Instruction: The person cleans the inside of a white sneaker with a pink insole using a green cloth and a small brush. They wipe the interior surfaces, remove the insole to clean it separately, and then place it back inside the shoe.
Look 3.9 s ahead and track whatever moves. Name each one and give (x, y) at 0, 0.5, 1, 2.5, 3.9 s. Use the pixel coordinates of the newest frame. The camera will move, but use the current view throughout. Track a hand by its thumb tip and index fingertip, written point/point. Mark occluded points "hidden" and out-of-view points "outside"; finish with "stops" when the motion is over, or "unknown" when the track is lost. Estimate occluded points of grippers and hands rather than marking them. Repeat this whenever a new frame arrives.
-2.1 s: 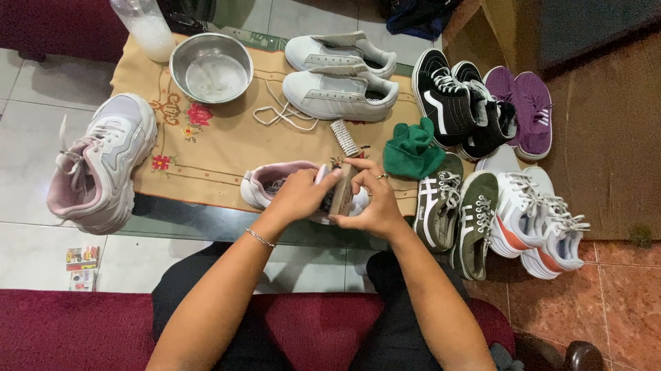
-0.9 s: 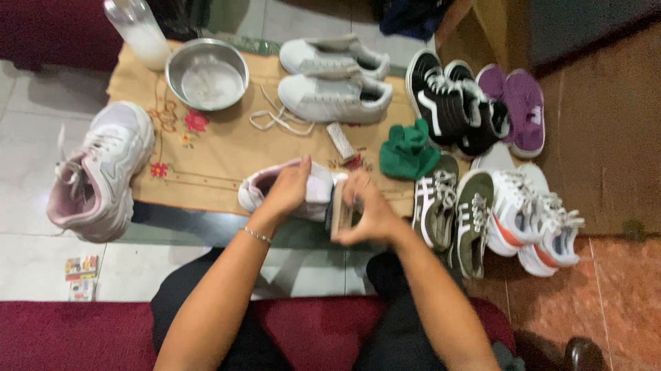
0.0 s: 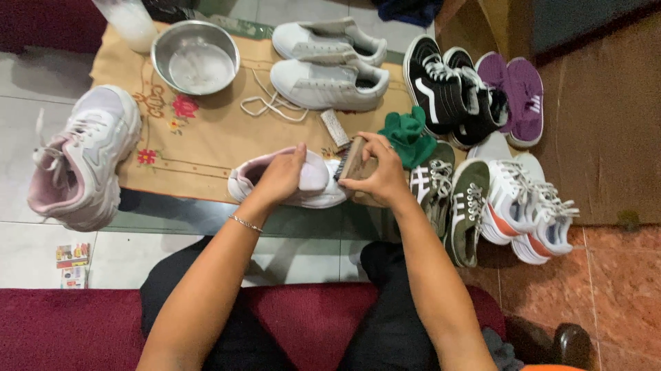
wooden shoe brush: (351, 161) (354, 157) (369, 157) (370, 198) (370, 198)
green cloth: (409, 137) (409, 137) (409, 137) (314, 161) (331, 167)
left hand: (301, 143)/(309, 173) (303, 145)/(309, 175) (302, 146)/(308, 171) (311, 127)/(332, 148) (315, 153)/(316, 172)
right hand: (341, 183)/(365, 158) (342, 183)/(361, 159) (358, 180)/(376, 152) (308, 186)/(311, 171) (316, 220)/(335, 158)

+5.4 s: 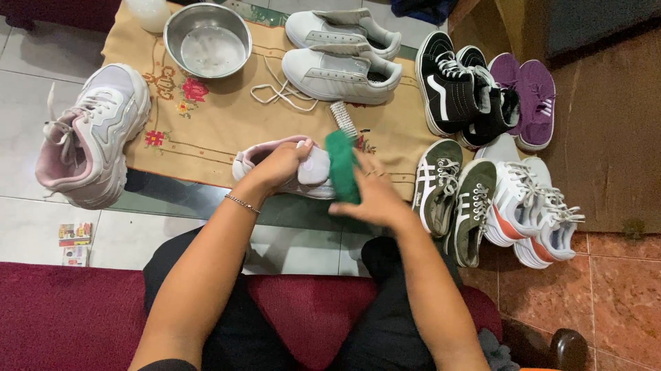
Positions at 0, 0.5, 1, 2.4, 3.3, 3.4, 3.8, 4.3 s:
green cloth: (343, 167) (339, 189) (425, 130) (404, 139) stops
left hand: (319, 141)/(320, 160) (320, 138)/(320, 158) (330, 188)/(319, 161) (326, 165)/(322, 163) (311, 189)/(315, 167) (315, 188)/(317, 168) (327, 177)/(319, 164) (305, 162)/(309, 152)
right hand: (328, 209)/(345, 159) (347, 198)/(348, 196) (420, 145)/(444, 130) (335, 222)/(339, 186) (315, 170)/(318, 157) (314, 169)/(316, 157) (324, 174)/(332, 144) (377, 166)/(384, 144)

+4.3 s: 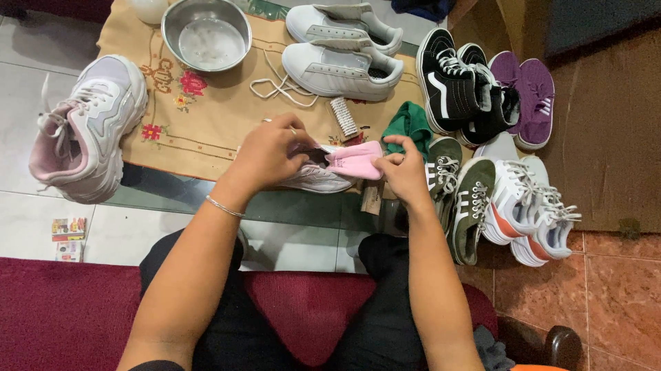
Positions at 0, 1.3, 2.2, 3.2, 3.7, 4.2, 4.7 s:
wooden shoe brush: (372, 196) (365, 54) (184, 27) (184, 3) outside (367, 162) (354, 157)
left hand: (305, 160)/(310, 150) (335, 174)/(335, 155) (326, 169)/(326, 163) (340, 171)/(340, 158) (334, 172)/(344, 165) (343, 179)/(348, 158) (334, 181)/(332, 167)
right hand: (377, 164)/(385, 142) (374, 102)/(410, 37) (190, 53)/(233, 27) (190, 19)/(214, 9) (290, 72)/outside (364, 200)/(375, 141) (357, 188)/(365, 174)

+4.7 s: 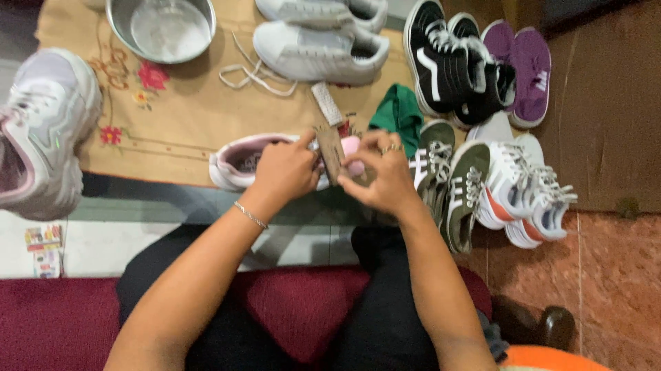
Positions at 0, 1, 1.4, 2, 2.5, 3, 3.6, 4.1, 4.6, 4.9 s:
wooden shoe brush: (330, 155) (347, 161) (343, 162) (372, 141) (383, 139) (357, 158) (372, 155) (378, 136) (377, 133) (371, 133)
left hand: (315, 173)/(313, 158) (319, 171)/(324, 143) (317, 176)/(318, 162) (320, 174)/(319, 162) (319, 175)/(316, 166) (318, 175)/(315, 165) (318, 174)/(315, 165) (318, 176)/(319, 157) (319, 175)/(317, 138) (319, 172)/(316, 132)
right hand: (339, 182)/(347, 166) (335, 192)/(358, 153) (328, 184)/(354, 150) (351, 150)/(386, 130) (364, 148)/(397, 128) (346, 183)/(367, 148) (361, 171)/(377, 143) (359, 143)/(391, 128) (357, 135)/(394, 127) (351, 139)/(382, 127)

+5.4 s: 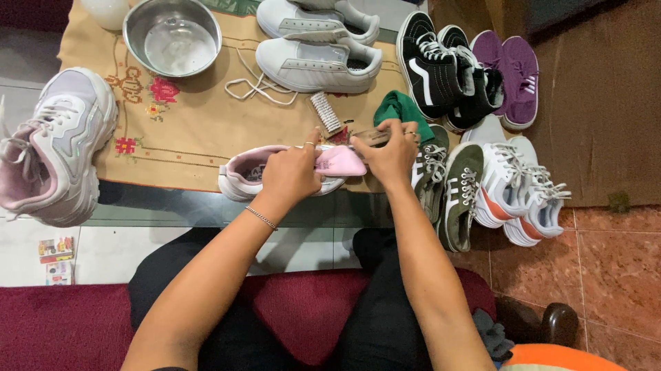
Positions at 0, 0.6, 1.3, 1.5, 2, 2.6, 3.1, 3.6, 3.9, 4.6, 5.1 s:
wooden shoe brush: (370, 136) (369, 146) (380, 161) (362, 159) (378, 153) (340, 161) (352, 157) (350, 151) (371, 145) (345, 153) (345, 154)
left hand: (319, 177)/(314, 133) (319, 177)/(319, 154) (317, 175)/(316, 163) (316, 176)/(316, 164) (317, 177)/(315, 168) (318, 176)/(313, 150) (317, 179)/(313, 129) (318, 179)/(312, 124) (318, 180)/(310, 121) (318, 180)/(313, 135) (315, 178)/(310, 120)
right hand: (351, 142)/(382, 131) (345, 160)/(376, 142) (370, 181)/(384, 157) (357, 191)/(375, 161) (373, 184)/(385, 153) (336, 196)/(335, 138) (339, 183)/(353, 133) (336, 164)/(355, 129) (354, 148)/(379, 133) (326, 157)/(350, 136) (322, 155)/(351, 138)

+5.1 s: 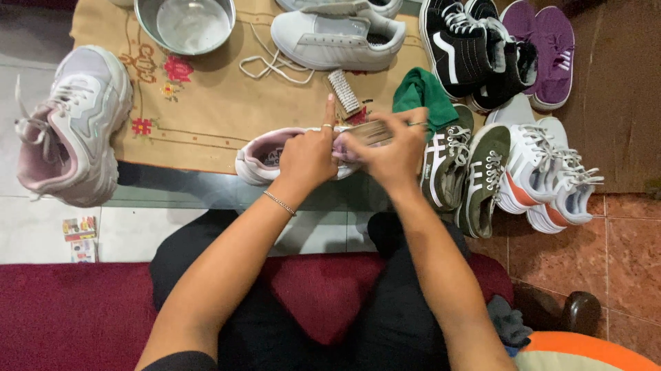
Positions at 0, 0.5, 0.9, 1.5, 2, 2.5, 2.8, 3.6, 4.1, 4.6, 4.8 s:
wooden shoe brush: (368, 135) (367, 150) (418, 148) (405, 165) stops
green cloth: (422, 98) (422, 98) (422, 98) (416, 100) (346, 144) (355, 145) (348, 142) (400, 118) (345, 130) (432, 100) (405, 99)
left hand: (333, 161)/(328, 99) (340, 162)/(332, 126) (339, 162)/(329, 104) (337, 163)/(329, 129) (332, 161)/(330, 138) (326, 162)/(334, 102) (327, 161)/(336, 100) (325, 163)/(331, 99) (325, 164)/(326, 95) (324, 163)/(337, 110) (329, 158)/(341, 115)
right hand: (341, 137)/(371, 118) (340, 153)/(369, 136) (393, 155)/(421, 129) (414, 114)/(422, 102) (343, 148)/(338, 123) (351, 133)/(369, 148) (338, 137)/(351, 110) (436, 94)/(423, 90) (339, 129)/(353, 134) (446, 89)/(462, 74) (383, 131)/(392, 104)

